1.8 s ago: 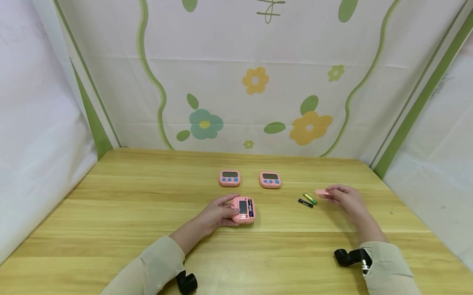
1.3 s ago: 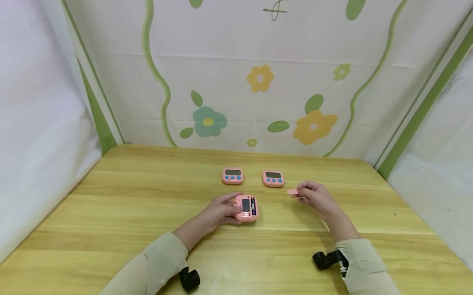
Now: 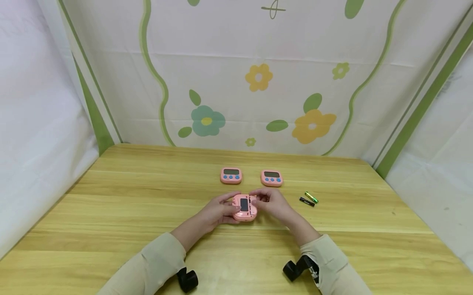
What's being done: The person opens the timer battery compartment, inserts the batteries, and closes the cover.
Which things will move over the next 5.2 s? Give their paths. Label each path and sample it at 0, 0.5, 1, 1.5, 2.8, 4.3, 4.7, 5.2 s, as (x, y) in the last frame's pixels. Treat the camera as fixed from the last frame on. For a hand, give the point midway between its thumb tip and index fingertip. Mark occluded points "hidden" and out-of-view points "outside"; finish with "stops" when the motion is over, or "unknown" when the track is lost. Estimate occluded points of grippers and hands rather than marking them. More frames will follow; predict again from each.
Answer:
pink digital timer: (245, 207) (244, 207) (243, 206) (243, 206) (244, 205) (242, 198) stops
left hand: (240, 202) (240, 201) (239, 201) (239, 200) (240, 199) (236, 194) stops

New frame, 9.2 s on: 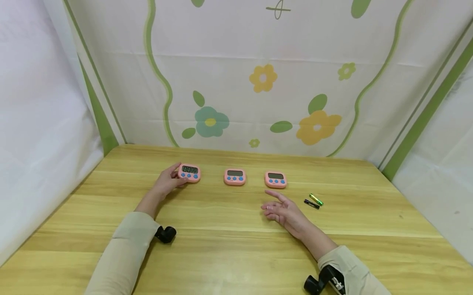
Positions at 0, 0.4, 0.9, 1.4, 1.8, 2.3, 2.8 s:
left hand: (182, 172) (180, 172) (178, 172) (178, 173) (177, 173) (173, 172) (181, 162)

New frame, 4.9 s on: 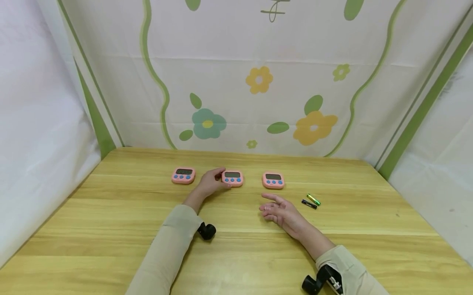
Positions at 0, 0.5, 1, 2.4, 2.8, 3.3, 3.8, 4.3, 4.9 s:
pink digital timer: hidden (232, 177) (236, 179) (244, 200) (244, 199) (245, 199) (247, 197) (246, 202) (247, 206)

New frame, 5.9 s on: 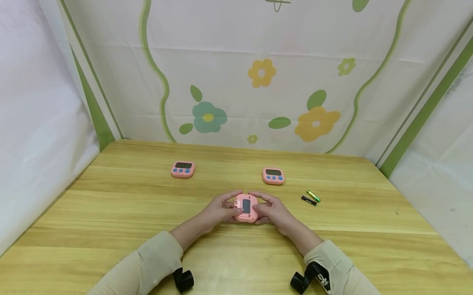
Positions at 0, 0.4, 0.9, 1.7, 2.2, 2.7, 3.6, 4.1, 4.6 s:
pink battery cover: (254, 207) (255, 208) (254, 208) (255, 208) (256, 206) (256, 205) (261, 200) (266, 195) (266, 194)
right hand: (251, 202) (252, 203) (252, 204) (251, 205) (252, 201) (253, 199) (263, 194) (273, 190) (275, 191)

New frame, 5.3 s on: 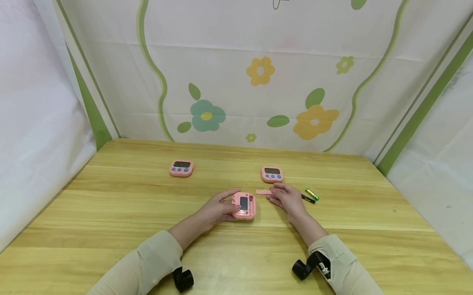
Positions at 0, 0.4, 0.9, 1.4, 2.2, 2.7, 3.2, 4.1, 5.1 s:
black battery: (308, 199) (308, 199) (308, 199) (308, 199) (308, 199) (308, 199) (307, 198) (309, 194) (304, 180)
right hand: (274, 189) (281, 184) (307, 183) (320, 189) (313, 197) (311, 199) (310, 201) (313, 195) (306, 182)

